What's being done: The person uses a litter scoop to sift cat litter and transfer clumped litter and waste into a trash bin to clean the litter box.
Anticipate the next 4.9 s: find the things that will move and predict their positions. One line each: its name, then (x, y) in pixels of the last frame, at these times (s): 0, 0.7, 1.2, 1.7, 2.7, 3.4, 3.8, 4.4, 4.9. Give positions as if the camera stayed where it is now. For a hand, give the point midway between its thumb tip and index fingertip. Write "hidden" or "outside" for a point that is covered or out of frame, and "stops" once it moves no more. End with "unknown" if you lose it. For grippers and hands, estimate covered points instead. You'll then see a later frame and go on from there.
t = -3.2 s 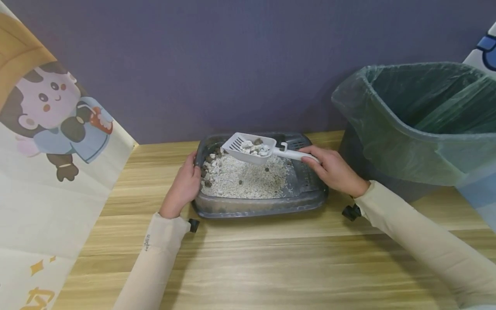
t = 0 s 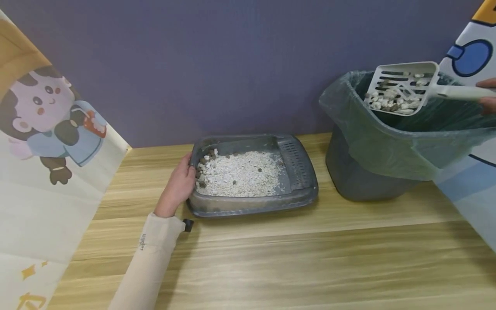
white slotted litter scoop: hidden hidden (293, 120) (253, 168) (249, 155) (235, 158) (231, 160) (224, 164) (235, 157)

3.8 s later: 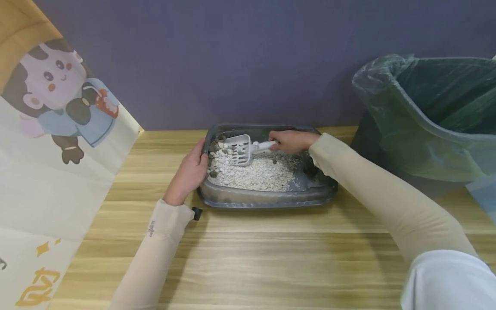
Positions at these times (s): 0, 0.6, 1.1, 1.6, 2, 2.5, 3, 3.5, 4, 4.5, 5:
white slotted litter scoop: (246, 150) (237, 154) (250, 148) (261, 143) (263, 142) (266, 140) (265, 139) (264, 141) (266, 136) (268, 142) (270, 149)
right hand: (270, 147) (265, 154) (282, 151) (298, 153) (301, 157) (303, 157) (302, 157) (303, 156) (306, 151) (306, 151) (306, 155)

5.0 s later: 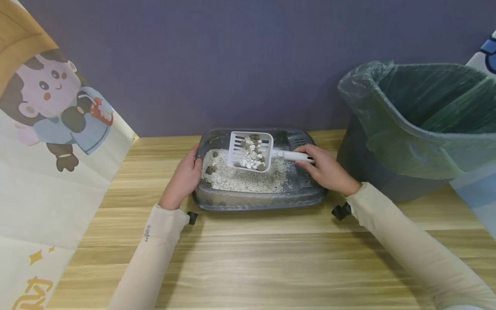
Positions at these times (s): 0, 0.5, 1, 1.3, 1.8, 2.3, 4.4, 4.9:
white slotted litter scoop: (263, 152) (259, 156) (260, 151) (260, 149) (265, 138) (290, 99) hidden hidden
right hand: (297, 158) (297, 163) (296, 158) (298, 156) (311, 145) (349, 111) unknown

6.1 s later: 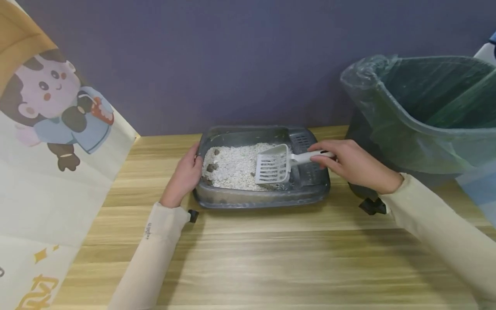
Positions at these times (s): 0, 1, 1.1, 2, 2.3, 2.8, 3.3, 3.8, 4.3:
white slotted litter scoop: (282, 163) (249, 150) (245, 148) (233, 148) (234, 157) (235, 169) (231, 167) (233, 159) (245, 152)
right hand: (313, 156) (272, 140) (269, 137) (254, 131) (254, 138) (261, 161) (264, 169) (268, 162) (284, 156)

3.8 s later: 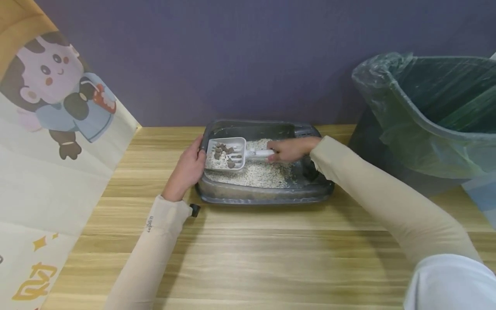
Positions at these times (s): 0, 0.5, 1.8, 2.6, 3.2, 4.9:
white slotted litter scoop: (236, 154) (249, 147) (275, 146) (275, 145) (271, 152) hidden
right hand: (271, 159) (289, 153) (310, 161) (311, 158) (311, 163) unknown

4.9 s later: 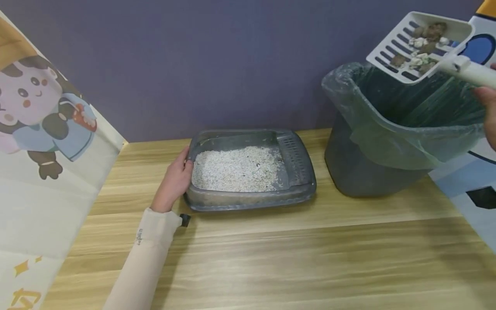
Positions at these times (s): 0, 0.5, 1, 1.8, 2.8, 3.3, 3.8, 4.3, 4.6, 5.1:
white slotted litter scoop: hidden hidden hidden (285, 152) (261, 159) (260, 171) (260, 173) (251, 179) (246, 183) (238, 185)

